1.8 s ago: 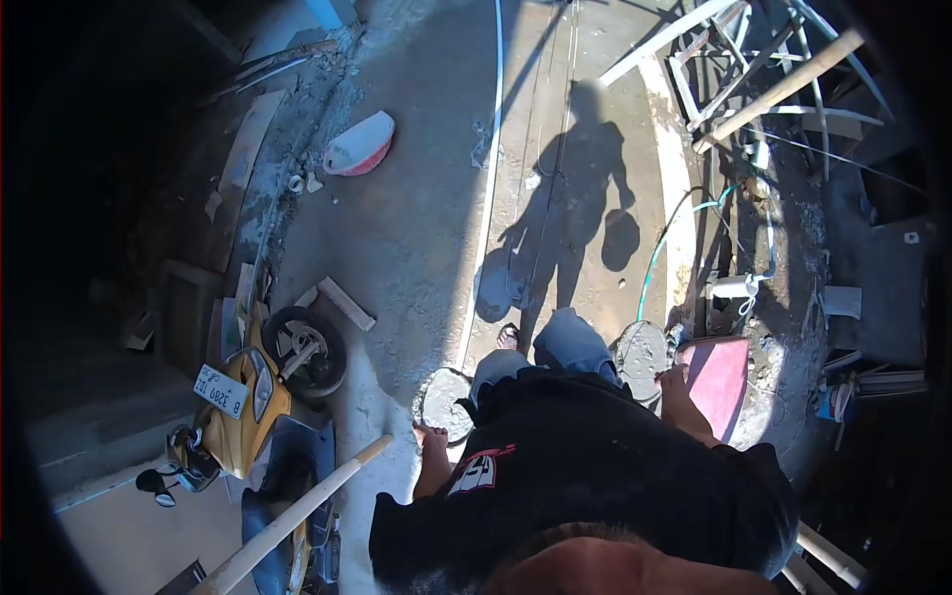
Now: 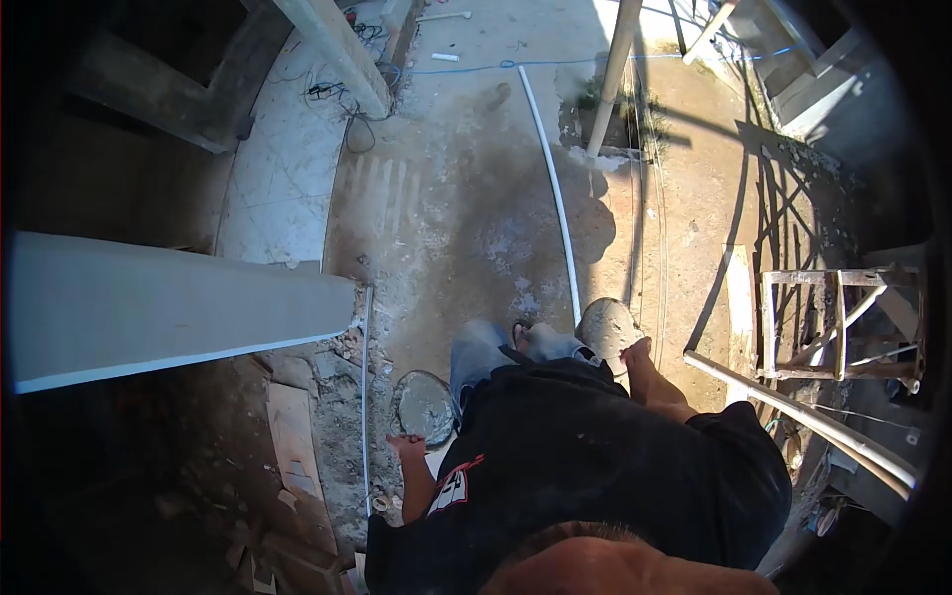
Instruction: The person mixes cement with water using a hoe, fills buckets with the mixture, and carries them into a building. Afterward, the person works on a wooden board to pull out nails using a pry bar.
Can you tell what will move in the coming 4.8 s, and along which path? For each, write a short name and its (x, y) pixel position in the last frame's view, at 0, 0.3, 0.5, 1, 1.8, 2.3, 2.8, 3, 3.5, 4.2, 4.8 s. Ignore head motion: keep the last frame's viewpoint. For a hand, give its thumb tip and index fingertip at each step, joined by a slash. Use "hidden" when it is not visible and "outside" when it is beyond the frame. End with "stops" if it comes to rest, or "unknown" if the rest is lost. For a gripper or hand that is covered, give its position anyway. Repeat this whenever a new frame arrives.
bucket full of wet cement: (424, 408) (405, 314) (396, 266) (381, 179) (394, 69) (417, 30) outside outside outside outside outside
bucket full of wet cement: (608, 333) (599, 245) (581, 185) (477, 119) (532, 21) (552, 18) (579, 15) (589, 6) outside outside outside
left hand: (384, 431)/(400, 433) (365, 330)/(381, 330) (365, 280)/(385, 282) (355, 184)/(372, 195) (367, 79)/(379, 75) (388, 31)/(399, 31) outside outside outside outside outside
right hand: (646, 333)/(634, 340) (620, 249)/(620, 254) (600, 168)/(596, 172) (556, 68)/(555, 72) (558, 14)/(556, 17) (574, 13)/(571, 23) (601, 11)/(597, 20) (608, 4)/(602, 9) outside outside outside

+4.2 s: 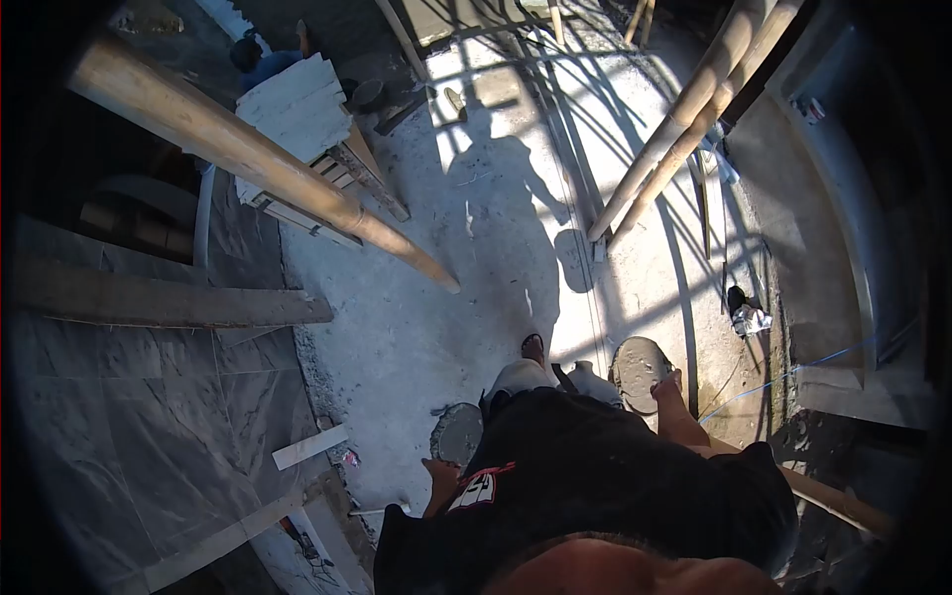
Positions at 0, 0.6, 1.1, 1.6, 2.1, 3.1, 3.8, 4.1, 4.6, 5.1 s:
bucket full of wet cement: (457, 434) (473, 348) (491, 289) (457, 176) (453, 115) (429, 54) (433, 31) (427, 23) (430, 36) (436, 52)
bucket full of wet cement: (641, 373) (590, 210) (585, 143) (585, 91) (560, 56) (520, 18) outside (475, 9) (470, 21) (473, 24)
left hand: (424, 447)/(442, 450) (443, 374)/(465, 365) (465, 293)/(485, 282) (431, 170)/(450, 161) (419, 101)/(436, 93) (405, 36)/(417, 31) (418, 16)/(422, 15) (417, 7)/(420, 5) (421, 21)/(423, 19) (427, 38)/(430, 36)
right hand: (678, 365)/(669, 371) (618, 177)/(612, 185) (603, 110)/(600, 116) (597, 61)/(594, 66) (576, 30)/(572, 31) outside/(521, 0) outside outside (470, 8)/(472, 7) (470, 5)/(476, 5)

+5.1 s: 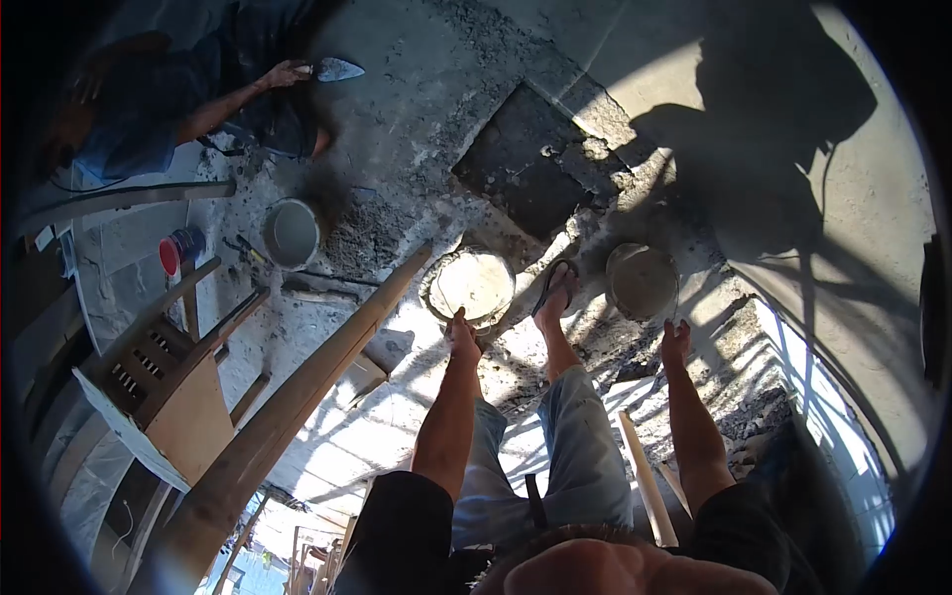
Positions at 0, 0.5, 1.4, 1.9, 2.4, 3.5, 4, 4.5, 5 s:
nearly empty cement-stained bucket: (359, 381) (359, 381) (359, 381) (359, 381) (384, 407) (391, 399) stops
left hand: (460, 302)/(462, 315) (413, 420)/(420, 404) (388, 458)/(402, 458) (384, 415)/(389, 407) (375, 423)/(377, 420) (360, 514)/(367, 504) (422, 555)/(428, 545) (467, 560)/(473, 551) (423, 567)/(428, 558)
right hand: (666, 316)/(682, 316) (589, 324)/(586, 317) (676, 445)/(676, 441) (659, 431)/(664, 427) (617, 430)/(623, 426) (538, 471)/(549, 474) (562, 457)/(563, 462) (470, 486)/(476, 473) (415, 525)/(420, 516)

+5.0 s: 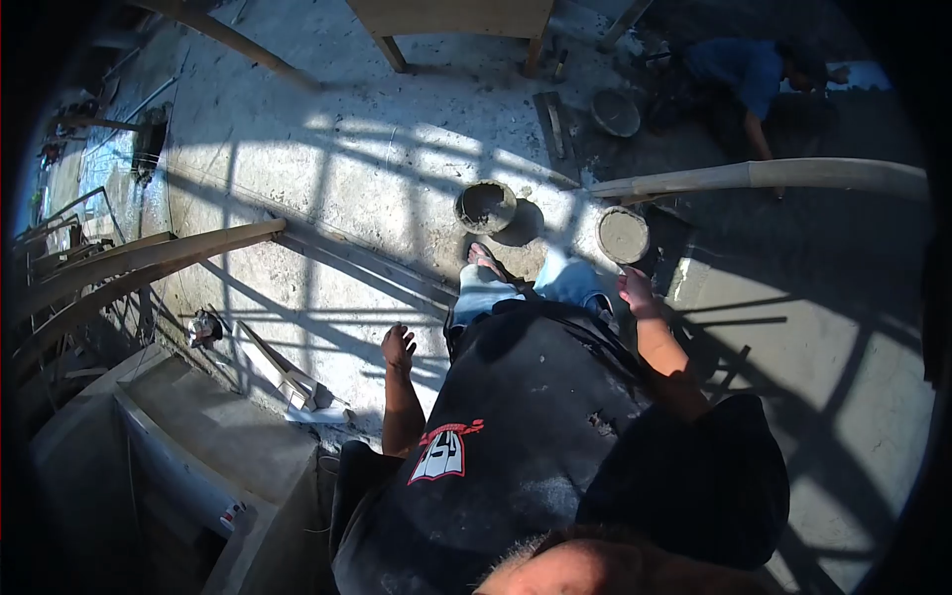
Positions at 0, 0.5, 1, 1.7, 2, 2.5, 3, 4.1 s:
left hand: (396, 319)/(400, 319) (391, 345)/(398, 342) (384, 338)/(390, 335) (351, 292)/(357, 291) (310, 262)/(317, 262) (78, 165)/(98, 133) unknown
right hand: (625, 263)/(622, 265) (568, 198)/(568, 200) (519, 175)/(521, 176) (456, 115)/(458, 119) (435, 115)/(438, 120) (308, 100)/(313, 105) (274, 69)/(278, 71) (196, 96)/(199, 95)

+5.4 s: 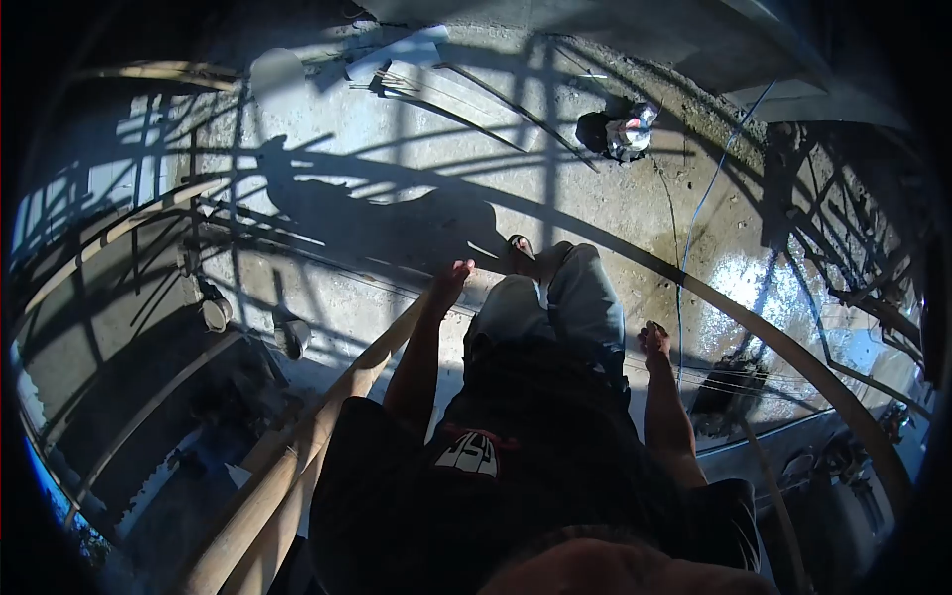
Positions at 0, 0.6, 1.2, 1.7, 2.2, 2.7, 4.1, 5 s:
ribbed steel pry bar: (524, 115) (524, 115) (524, 115) (499, 94) (508, 90) (503, 85) (397, 76) (391, 75)
wooden board with nailed sticks: (454, 112) (454, 112) (454, 112) (452, 108) (457, 114) (456, 111) (364, 124) (371, 119)
left hand: (470, 263)/(470, 266) (499, 163)/(489, 177) (492, 129)/(481, 141) (462, 110)/(462, 114) (468, 117)/(468, 122) (444, 103)/(445, 104) (387, 112)/(372, 131) (327, 114)/(315, 111)
right hand: (648, 318)/(645, 319) (598, 136)/(602, 139) (551, 122)/(554, 115) (547, 133)/(554, 123) (556, 121)/(558, 117) (541, 107)/(545, 107) (480, 80)/(469, 69) (470, 90)/(464, 84)

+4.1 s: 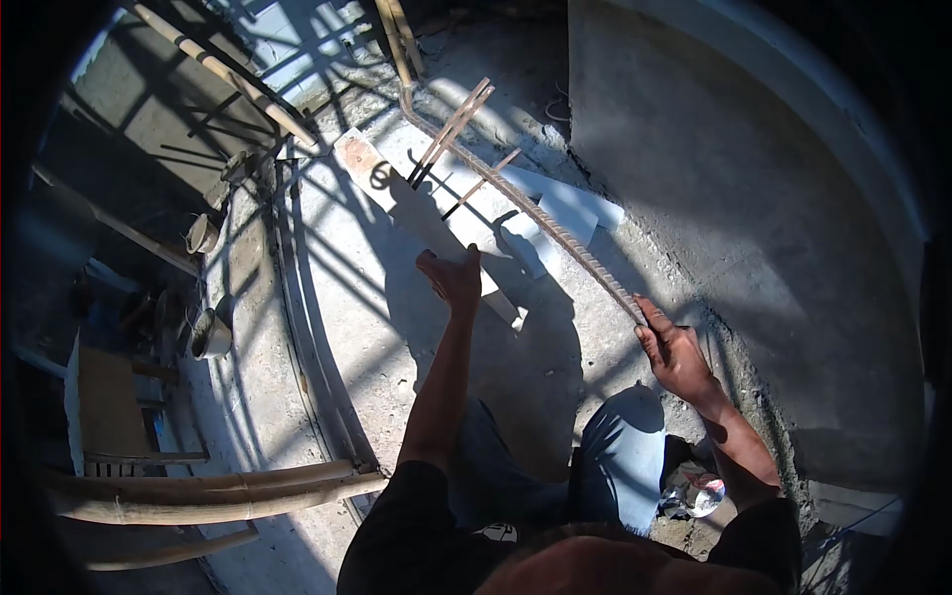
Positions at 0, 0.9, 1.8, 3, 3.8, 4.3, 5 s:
ribbed steel pry bar: (533, 211) (527, 203) (569, 178) (667, 173) (578, 184) (673, 174) (722, 190)
wooden board with nailed sticks: (428, 228) (433, 227) (476, 220) (465, 221) (458, 233) (454, 240) (460, 234)
left hand: (473, 243)/(432, 247) (388, 152)/(379, 131) (454, 137)/(389, 112) (424, 151)/(370, 121) unknown
right hand: (644, 325)/(643, 292) (615, 329)/(612, 308) (650, 273)/(651, 244) (685, 218)/(686, 187) (640, 280)/(647, 240) (688, 209)/(697, 170) (739, 265)/(754, 220)

